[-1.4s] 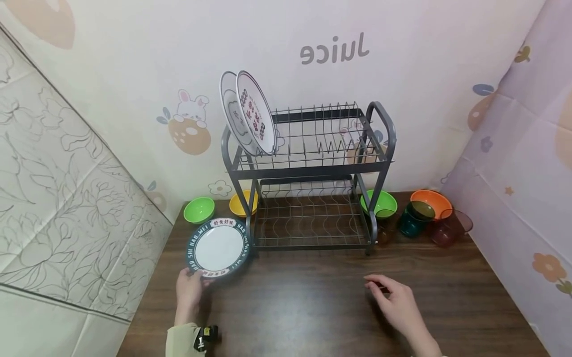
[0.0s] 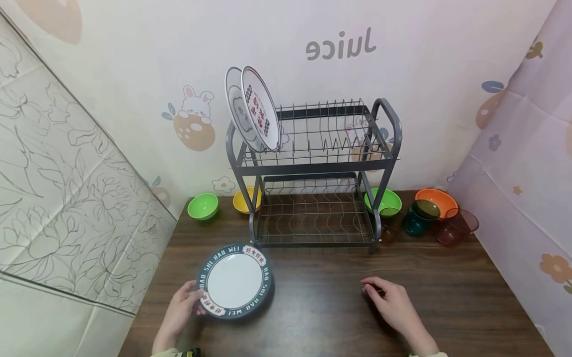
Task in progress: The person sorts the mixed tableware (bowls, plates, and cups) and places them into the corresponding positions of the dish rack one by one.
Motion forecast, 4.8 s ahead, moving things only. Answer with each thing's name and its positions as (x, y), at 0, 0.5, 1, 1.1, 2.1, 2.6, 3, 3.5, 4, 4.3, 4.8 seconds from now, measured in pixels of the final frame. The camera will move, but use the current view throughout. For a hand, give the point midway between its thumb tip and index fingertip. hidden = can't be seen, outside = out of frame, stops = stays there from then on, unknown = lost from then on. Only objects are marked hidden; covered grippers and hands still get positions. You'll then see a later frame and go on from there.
white plate with teal lettered rim: (234, 281) (270, 287) (301, 295) (304, 297) (314, 294) (320, 289) (346, 269) (346, 275) (348, 271) (347, 261) (346, 218)
left hand: (209, 288) (245, 288) (276, 290) (279, 292) (289, 288) (289, 286) (256, 278) (249, 282) (271, 287) (275, 290) (276, 288)
right hand: (373, 285) (356, 295) (353, 295) (353, 295) (357, 286) (366, 282) (391, 268) (389, 253) (380, 240) (379, 229) (387, 182)

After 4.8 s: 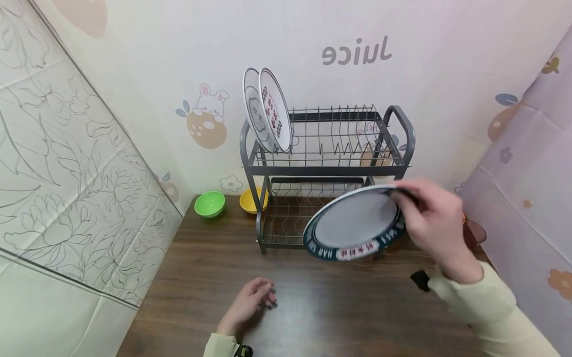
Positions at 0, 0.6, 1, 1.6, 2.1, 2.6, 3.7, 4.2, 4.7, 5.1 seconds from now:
white plate with teal lettered rim: (357, 222) (349, 111) (320, 101) (311, 116) (304, 114) (301, 114) (289, 112) (291, 106) stops
left hand: (280, 289) (292, 292) (291, 291) (256, 277) (251, 278) (255, 278) (257, 282) (262, 282) (265, 283) (260, 283)
right hand: (400, 188) (396, 64) (350, 63) (320, 97) (308, 107) (306, 108) (294, 112) (294, 120) (292, 125) (297, 139)

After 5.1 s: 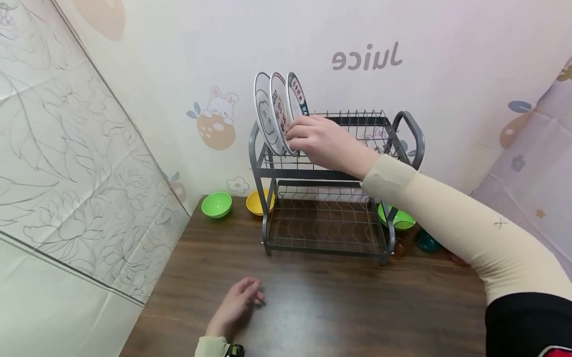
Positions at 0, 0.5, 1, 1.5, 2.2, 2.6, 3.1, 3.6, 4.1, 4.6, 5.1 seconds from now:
left hand: (265, 285) (244, 280) (263, 284) (285, 292) (282, 291) (279, 289) (276, 289) (288, 293) (315, 304) (316, 304) (294, 292)
right hand: (306, 142) (347, 193) (416, 251) (406, 276) (395, 280) (391, 280) (388, 282) (393, 280) (406, 270) (423, 250) (416, 245)

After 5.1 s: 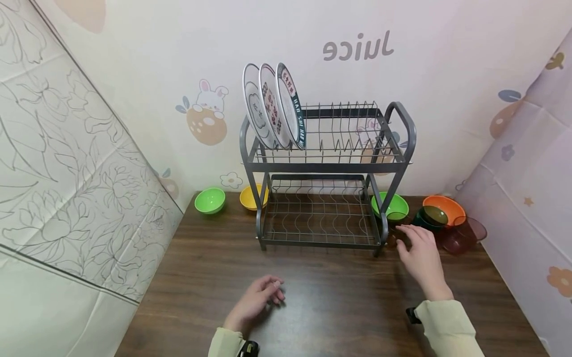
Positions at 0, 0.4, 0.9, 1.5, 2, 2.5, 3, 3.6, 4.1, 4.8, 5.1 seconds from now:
translucent brown cup: (395, 229) (395, 230) (398, 241) (400, 258) (371, 269) (344, 277) (327, 286) (318, 284) (320, 288) (312, 287) (309, 281)
left hand: (289, 286) (264, 276) (268, 278) (267, 279) (295, 289) (320, 298) (320, 289) (317, 276) (335, 285) (329, 284) (324, 277)
right hand: (409, 236) (408, 237) (410, 240) (423, 252) (396, 262) (371, 272) (355, 280) (344, 287) (330, 294) stops

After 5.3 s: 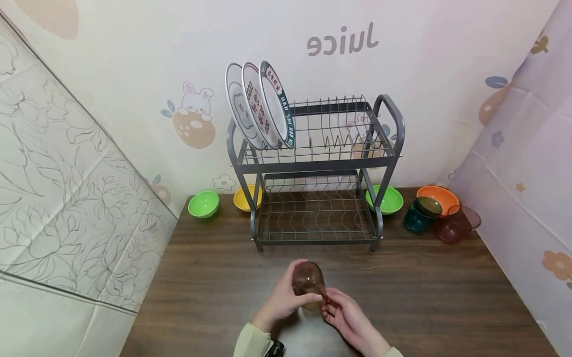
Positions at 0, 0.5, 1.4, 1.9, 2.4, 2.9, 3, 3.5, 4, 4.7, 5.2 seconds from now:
translucent brown cup: (309, 284) (306, 278) (290, 254) (286, 234) (281, 210) (281, 188) (281, 185) (281, 174) stops
left hand: (323, 280) (317, 274) (301, 248) (299, 230) (292, 206) (292, 185) (291, 181) (292, 170) stops
right hand: (333, 294) (335, 292) (336, 295) (346, 290) (361, 281) (369, 282) (370, 280) (375, 278) stops

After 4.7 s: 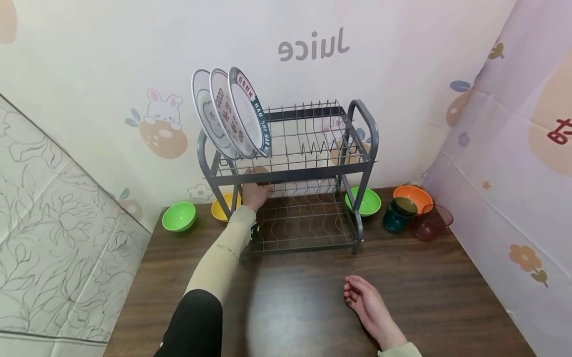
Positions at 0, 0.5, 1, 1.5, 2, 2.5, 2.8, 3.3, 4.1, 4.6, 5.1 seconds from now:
left hand: (269, 177) (268, 178) (270, 177) (269, 179) (269, 179) (269, 181) (268, 182) (263, 181) (270, 188) (282, 215) (291, 266)
right hand: (357, 282) (358, 283) (357, 284) (357, 284) (356, 284) (356, 285) (356, 285) (356, 284) (371, 272) (404, 242) (428, 227)

